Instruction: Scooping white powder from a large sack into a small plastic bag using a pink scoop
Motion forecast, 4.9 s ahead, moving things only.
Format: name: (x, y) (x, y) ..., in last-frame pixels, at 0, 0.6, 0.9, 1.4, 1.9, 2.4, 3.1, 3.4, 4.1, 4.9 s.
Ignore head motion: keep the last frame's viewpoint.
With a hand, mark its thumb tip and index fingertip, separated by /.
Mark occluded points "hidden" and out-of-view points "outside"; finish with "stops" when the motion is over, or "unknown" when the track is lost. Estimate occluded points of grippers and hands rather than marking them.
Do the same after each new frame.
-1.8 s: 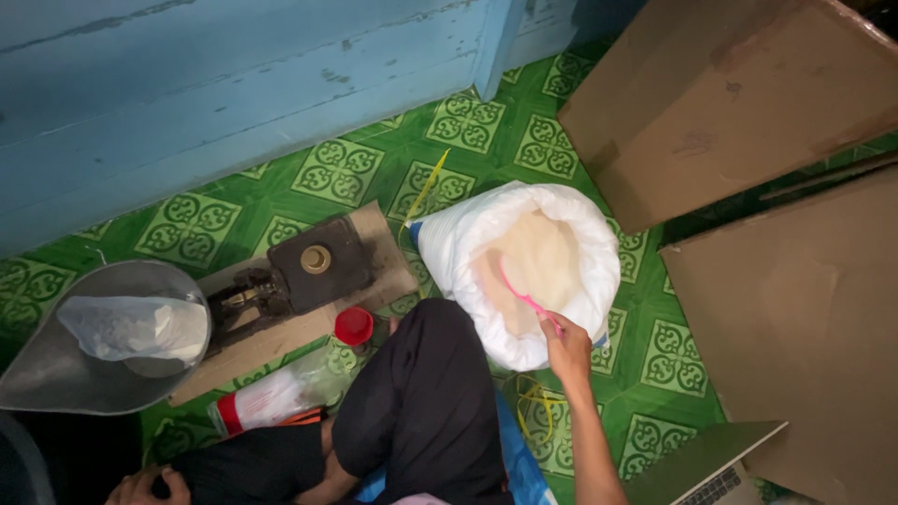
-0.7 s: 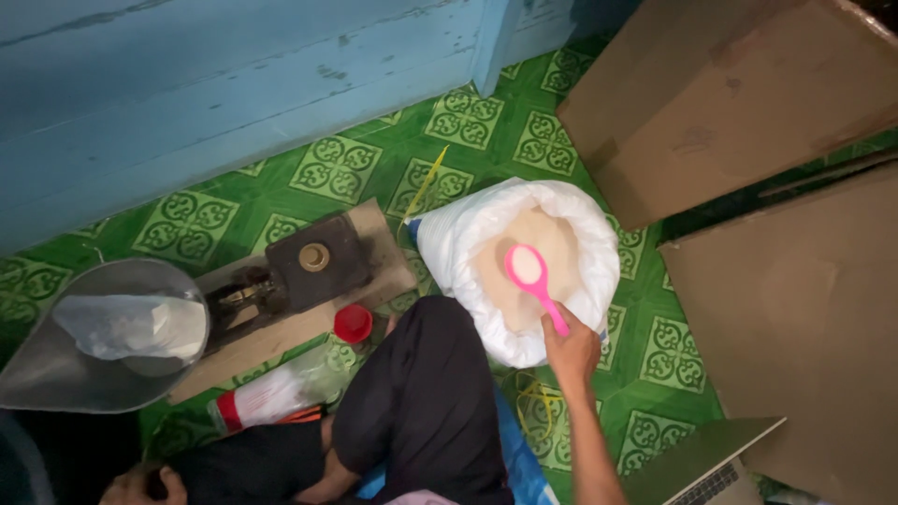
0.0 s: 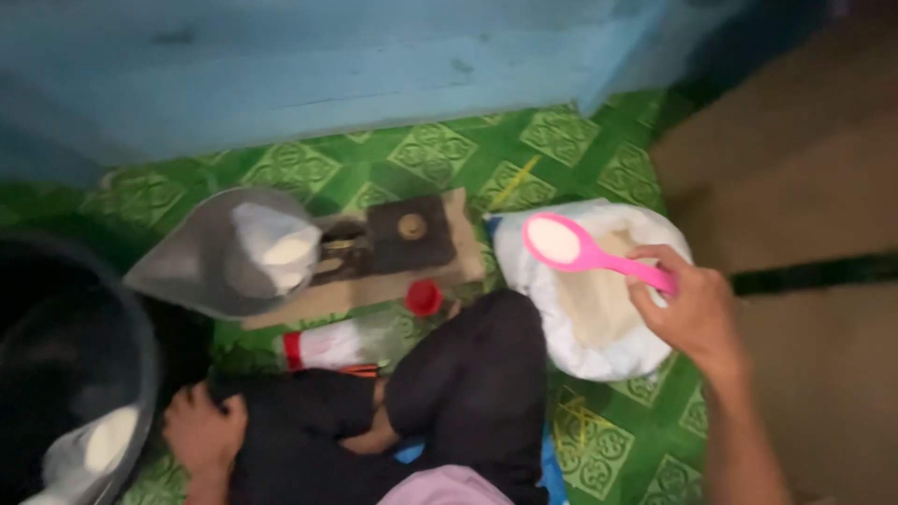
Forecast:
pink plastic scoop: (592, 255) (390, 252) (324, 251) (262, 238) (242, 247) (239, 249) (239, 252) (247, 250) (254, 250) (496, 234)
left hand: (227, 400)/(202, 390) (223, 396)/(204, 387) (220, 393)/(202, 384) (216, 388)/(204, 386) (213, 387)/(202, 382) (213, 386)/(203, 384) (201, 382)/(205, 389) (197, 381)/(199, 384) (197, 384)/(202, 389) (214, 393)/(208, 385)
right hand: (638, 284)/(633, 257) (439, 262)/(434, 237) (368, 254)/(371, 233) (295, 238)/(313, 221) (261, 245)/(288, 228) (255, 244)/(285, 230) (251, 250)/(279, 238) (265, 253)/(286, 235) (288, 262)/(283, 246) (527, 262)/(541, 251)

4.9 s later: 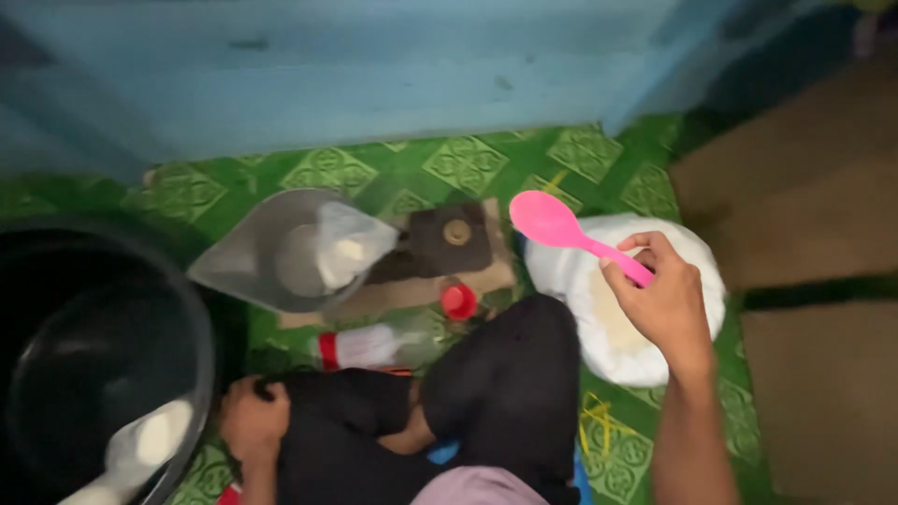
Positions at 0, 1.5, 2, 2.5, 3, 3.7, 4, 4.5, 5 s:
pink plastic scoop: (578, 238) (656, 308) (613, 319) (613, 319) (613, 319) (613, 319) (613, 319) (613, 319) (654, 306)
left hand: (269, 387)/(260, 379) (277, 392)/(270, 383) (351, 381)/(350, 368) (378, 271)/(285, 228) (360, 267)/(317, 230) (361, 271)/(310, 243) (382, 313)/(337, 296) (458, 430)/(436, 397) (475, 442)/(437, 403)
right hand: (610, 266)/(622, 256) (643, 309)/(645, 311) (471, 268)/(484, 230) (360, 231)/(341, 181) (360, 208)/(350, 186) (365, 210)/(369, 186) (443, 221)/(454, 231) (606, 288)/(617, 291) (628, 327)/(631, 326)

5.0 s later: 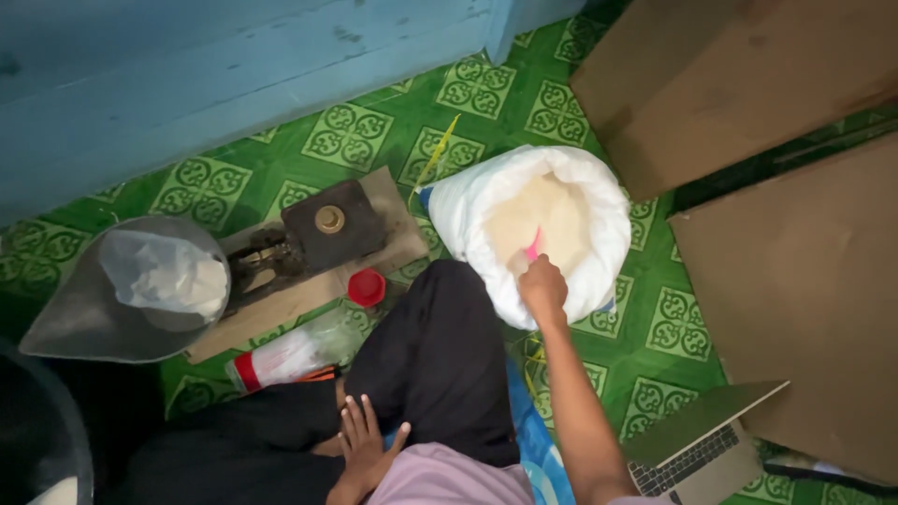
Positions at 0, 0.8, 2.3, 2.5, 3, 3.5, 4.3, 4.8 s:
pink plastic scoop: (533, 251) (552, 243) (552, 241) (553, 232) (460, 228) outside outside outside
left hand: (407, 426)/(364, 398) (408, 426)/(360, 399) (403, 426)/(360, 392) (346, 418)/(331, 395) (213, 439)/(188, 424) (197, 430)/(178, 421) (196, 422)/(181, 419) (194, 423)/(183, 423)
right hand: (531, 273)/(538, 269) (561, 278)/(557, 271) (560, 277)/(563, 260) (571, 266)/(573, 250) (550, 224)/(546, 205) (290, 258)/(292, 236) (106, 284)/(124, 269) (98, 280)/(125, 268)

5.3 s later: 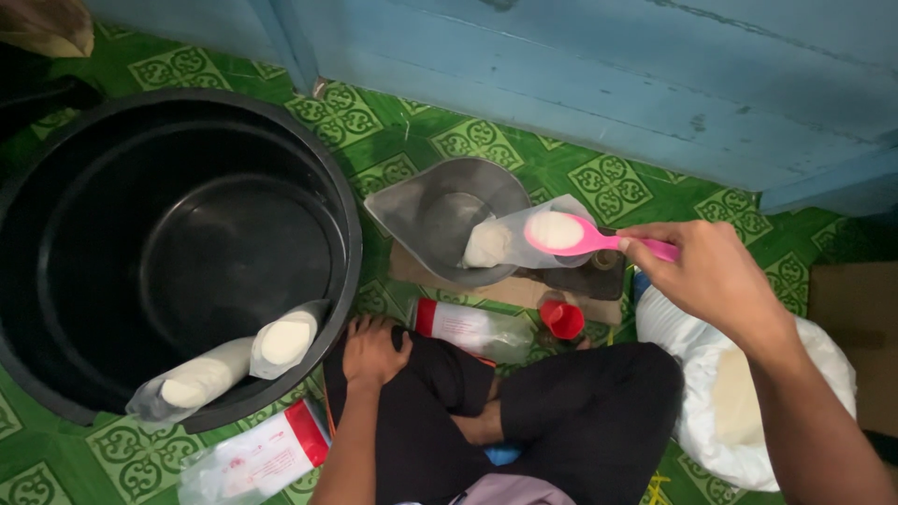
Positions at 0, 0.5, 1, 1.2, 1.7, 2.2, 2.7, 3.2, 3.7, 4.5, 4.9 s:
pink plastic scoop: (595, 240) (580, 247) (581, 244) (582, 246) (587, 246) (591, 247) (562, 247) (562, 243) (557, 244) (663, 262) (797, 331)
right hand: (628, 244)/(625, 240) (611, 250)/(603, 244) (609, 250)/(606, 240) (607, 249)/(608, 245) (613, 249)/(614, 243) (617, 251)/(618, 242) (588, 253)/(582, 240) (583, 254)/(582, 234) (579, 264)/(575, 249) (705, 287)/(688, 263) (830, 365)/(833, 347)

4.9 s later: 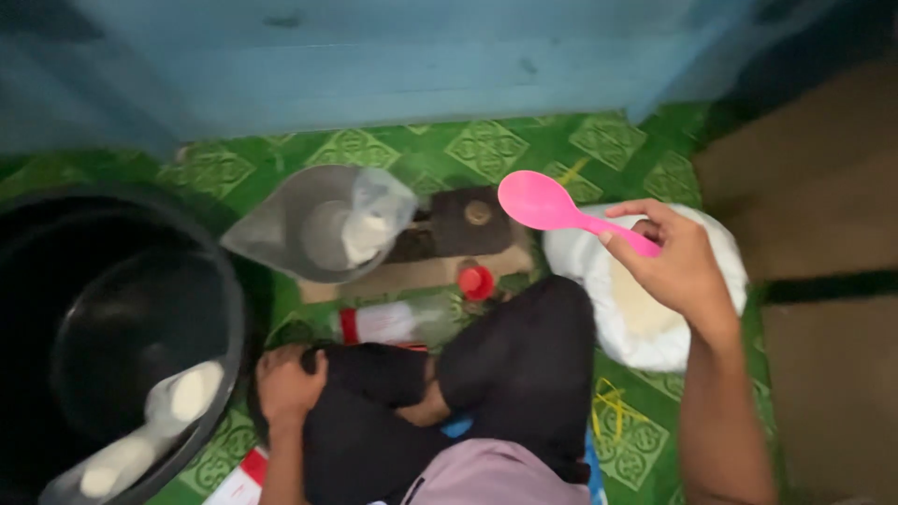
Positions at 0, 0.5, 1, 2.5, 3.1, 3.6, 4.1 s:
pink plastic scoop: (575, 216) (687, 312) (669, 317) (655, 279) (666, 284) (661, 299) (669, 301)
right hand: (604, 234)/(607, 218) (698, 333)/(703, 327) (676, 333)/(684, 327) (656, 315)/(651, 293) (675, 309)/(670, 297) (679, 320)/(672, 317) (685, 324)/(681, 318)

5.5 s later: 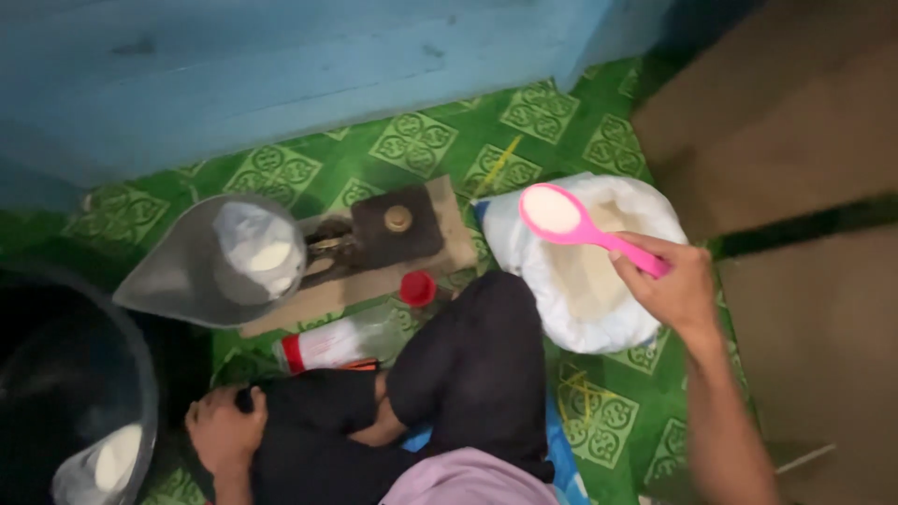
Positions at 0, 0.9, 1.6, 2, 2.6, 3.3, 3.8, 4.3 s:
pink plastic scoop: (589, 231) (285, 234) (235, 238) (238, 242) (233, 246) stops
left hand: (254, 393)/(242, 389) (243, 391)/(239, 389) (238, 390)/(241, 384) (239, 390)/(239, 386) (237, 389)/(237, 388) stops
right hand: (617, 255)/(619, 234) (316, 239)/(308, 219) (259, 233)/(257, 223) (254, 239)/(266, 223) (245, 241)/(261, 227) (234, 253)/(253, 238) (233, 253)/(252, 237) (242, 254)/(256, 239)

